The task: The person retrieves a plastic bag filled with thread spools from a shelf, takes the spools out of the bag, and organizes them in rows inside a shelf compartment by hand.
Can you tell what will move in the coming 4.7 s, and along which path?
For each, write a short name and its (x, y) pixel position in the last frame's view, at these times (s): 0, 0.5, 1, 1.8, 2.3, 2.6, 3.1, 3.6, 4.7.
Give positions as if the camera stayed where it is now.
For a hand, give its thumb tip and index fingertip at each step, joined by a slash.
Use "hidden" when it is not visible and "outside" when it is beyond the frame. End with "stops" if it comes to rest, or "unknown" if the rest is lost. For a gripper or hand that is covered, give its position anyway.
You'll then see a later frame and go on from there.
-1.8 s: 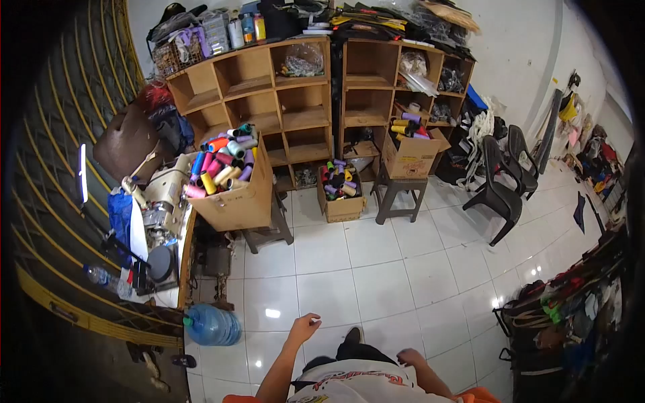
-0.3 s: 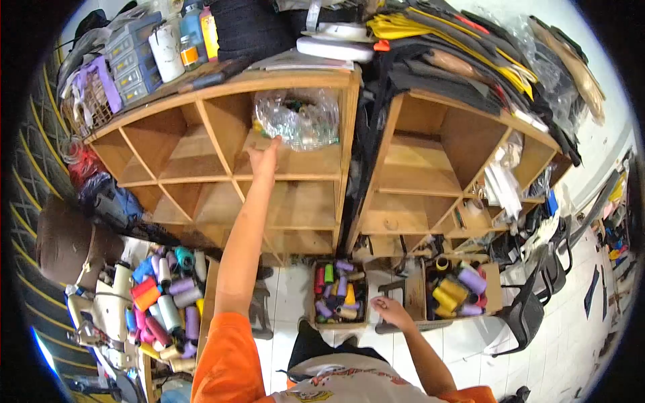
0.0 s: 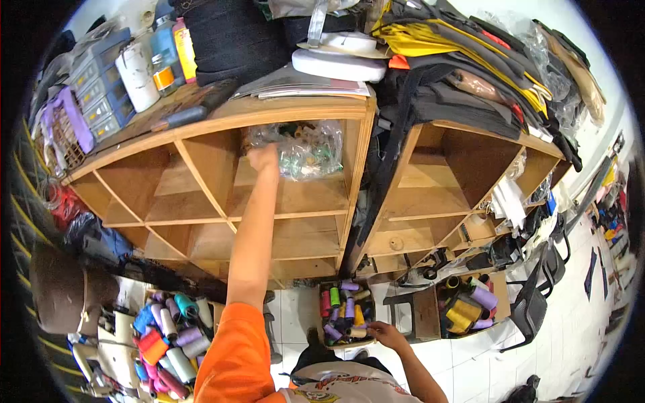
clear plastic bag of thread spools: (300, 149) (299, 155) (303, 152) (286, 172) (298, 193) (330, 262) (362, 284) (395, 277) (404, 279)
left hand: (274, 139)/(261, 141) (274, 150)/(274, 147) (263, 141)/(267, 141) (244, 169)/(252, 167) (232, 184)/(248, 175) (274, 242)/(291, 240) (319, 278)/(332, 268) (355, 259)/(366, 258) (362, 273)/(372, 274)
right hand: (368, 330)/(369, 326) (361, 327)/(362, 326) (385, 311)/(382, 312) (296, 170)/(290, 160) (316, 204)/(311, 193) (342, 282)/(332, 270) (334, 300)/(335, 274) (368, 287)/(367, 274) (378, 139)/(377, 138)

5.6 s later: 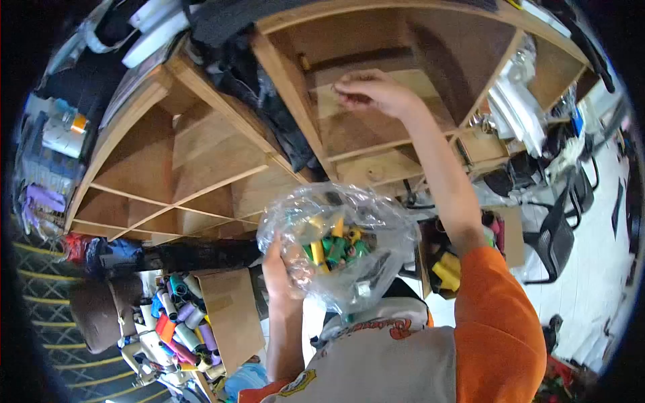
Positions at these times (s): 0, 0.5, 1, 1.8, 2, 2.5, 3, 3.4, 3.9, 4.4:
clear plastic bag of thread spools: (341, 247) (367, 238) (349, 240) (321, 244) (321, 242) (335, 238) (361, 233) (350, 219) (317, 232) (305, 235)
yellow thread spool: hidden hidden (356, 89) (313, 59) stops
yellow thread spool: hidden hidden hidden hidden hidden hidden hidden (357, 122) (335, 77) (322, 56)
left hand: (276, 233)/(291, 235) (315, 213)/(327, 220) (292, 224)/(306, 228) (273, 241)/(282, 250) (272, 240)/(281, 251) (280, 217)/(294, 219) (313, 207)/(325, 208) (294, 203)/(303, 208) (265, 228)/(272, 232) (254, 231)/(261, 237)
right hand: (340, 88)/(336, 94) (350, 218)/(353, 215) (369, 93)/(357, 89) (315, 56)/(322, 56) (314, 57)/(320, 57) (360, 191)/(355, 214) (368, 216)/(373, 210) (362, 125)/(361, 110) (322, 53)/(328, 47) (334, 50)/(338, 45)

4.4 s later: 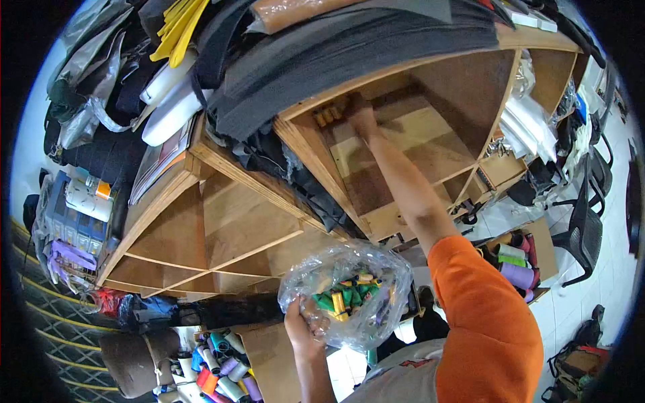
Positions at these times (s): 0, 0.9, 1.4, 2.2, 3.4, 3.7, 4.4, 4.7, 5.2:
clear plastic bag of thread spools: (347, 294) (374, 286) (373, 283) (353, 291) (370, 287) (360, 288) (343, 287) (344, 288) (360, 287)
yellow thread spool: hidden hidden (390, 257) (343, 112) stops
green thread spool: hidden hidden hidden hidden (398, 185) (378, 106) (358, 105) (351, 105) (351, 105)
left hand: (297, 295)/(305, 300) (321, 278)/(331, 277) (320, 272)/(329, 272) (305, 289)/(315, 290) (319, 276)/(327, 275) (312, 281)/(319, 281) (297, 286)/(304, 288) (298, 284)/(305, 285) (311, 275)/(320, 276)
right hand: (345, 103)/(348, 96) (346, 277)/(349, 271) (401, 258)/(383, 252) (348, 110)/(346, 101) (410, 189)/(393, 182) (379, 105)/(379, 104) (357, 107)/(356, 99) (362, 107)/(365, 103) (354, 291)/(348, 286)

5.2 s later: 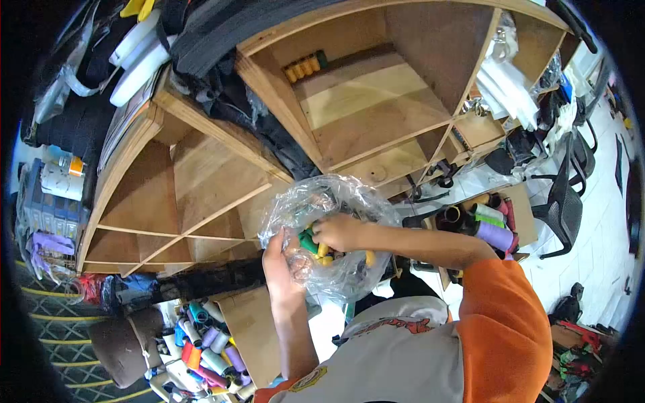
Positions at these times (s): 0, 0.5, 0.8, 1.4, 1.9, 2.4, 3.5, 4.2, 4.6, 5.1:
clear plastic bag of thread spools: (331, 238) (332, 239) (327, 242) (317, 243) (331, 238) (335, 238) (318, 242) (328, 244) (338, 240) (340, 243)
yellow thread spool: (322, 249) (350, 107) (337, 51) (331, 56) stops
green thread spool: hidden hidden hidden hidden hidden (321, 234) hidden (339, 52) stops
green thread spool: hidden hidden hidden hidden hidden hidden hidden hidden (329, 228) (363, 46)
left hand: (279, 227)/(289, 228) (284, 233)/(291, 235) (278, 241)/(286, 247) (271, 244)/(277, 248) (281, 231)/(290, 232) (285, 231)/(294, 231) (274, 243)/(280, 248) (279, 237)/(286, 238) (287, 236)/(293, 237) (293, 239)/(300, 244)
right hand: (327, 247)/(320, 241) (352, 121)/(354, 107) (333, 54)/(341, 44) (336, 51)/(342, 43) (330, 243)/(325, 239) (329, 247)/(334, 235) (335, 45)/(346, 35) (338, 253)/(327, 250) (338, 230)/(337, 222) (358, 56)/(365, 47)

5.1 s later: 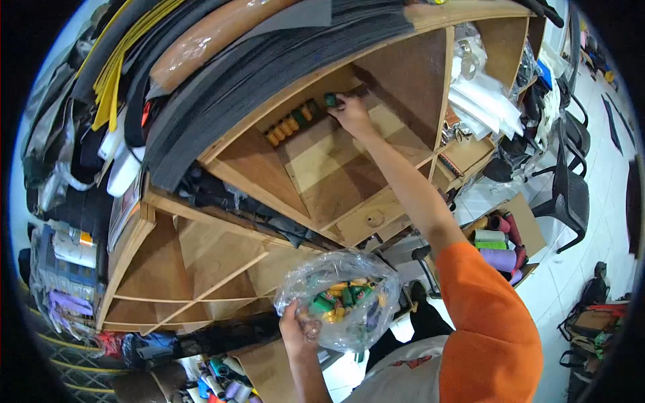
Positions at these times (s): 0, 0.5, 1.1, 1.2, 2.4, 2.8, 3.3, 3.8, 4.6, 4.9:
clear plastic bag of thread spools: (339, 300) (340, 301) (330, 300) (328, 299) (331, 300) (325, 299) (319, 302) (323, 302) (327, 301) (315, 301)
green thread spool: hidden hidden hidden hidden (337, 154) (333, 132) (330, 113) (327, 99) stops
yellow thread spool: hidden hidden hidden hidden hidden hidden hidden (315, 301) (351, 159) (344, 91)
left hand: (293, 302)/(301, 305) (298, 304)/(303, 307) (288, 304)/(294, 309) (285, 301)/(293, 307) (285, 305)/(293, 305) (284, 304)/(289, 304) (278, 306)/(283, 309) (279, 301)/(288, 297) (278, 300)/(286, 303) (272, 304)/(276, 305)
right hand: (330, 111)/(335, 100) (328, 98)/(328, 90) (328, 100)/(331, 94) (327, 111)/(329, 108) (343, 163)/(342, 139) (333, 91)/(333, 83) (336, 102)/(341, 96) (320, 295)/(314, 286) (350, 174)/(348, 165) (344, 96)/(352, 90)

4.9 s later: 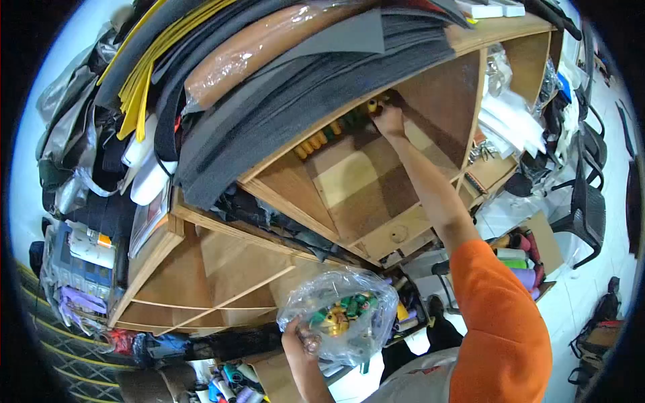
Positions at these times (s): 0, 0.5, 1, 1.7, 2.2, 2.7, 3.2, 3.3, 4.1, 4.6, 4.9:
clear plastic bag of thread spools: (339, 315) (332, 319) (335, 318) (353, 320) (350, 319) (345, 316) (337, 314) (336, 314) (362, 318) (361, 313) (349, 312)
green thread spool: hidden hidden hidden (328, 313) (382, 104) (376, 106) (369, 108) (369, 108) (369, 108) (369, 108) hidden
green thread spool: hidden hidden hidden hidden hidden hidden hidden hidden (353, 302) (386, 122) hidden
left hand: (295, 317)/(300, 319) (292, 321)/(296, 321) (289, 320)/(297, 316) (300, 317)/(309, 313) (302, 318)/(309, 319) (301, 324)/(307, 324) (294, 319)/(301, 316) (295, 316)/(301, 312) (313, 310)/(319, 310) (310, 306)/(316, 309) (306, 313)/(309, 318)
right hand: (373, 112)/(380, 105) (366, 100)/(367, 92) (363, 258)/(353, 258) (338, 316)/(335, 311) (378, 110)/(387, 105) (373, 102)/(375, 95) (366, 223)/(354, 227) (351, 306)/(340, 308) (366, 306)/(359, 296) (387, 122)/(391, 109) (373, 90)/(375, 77)

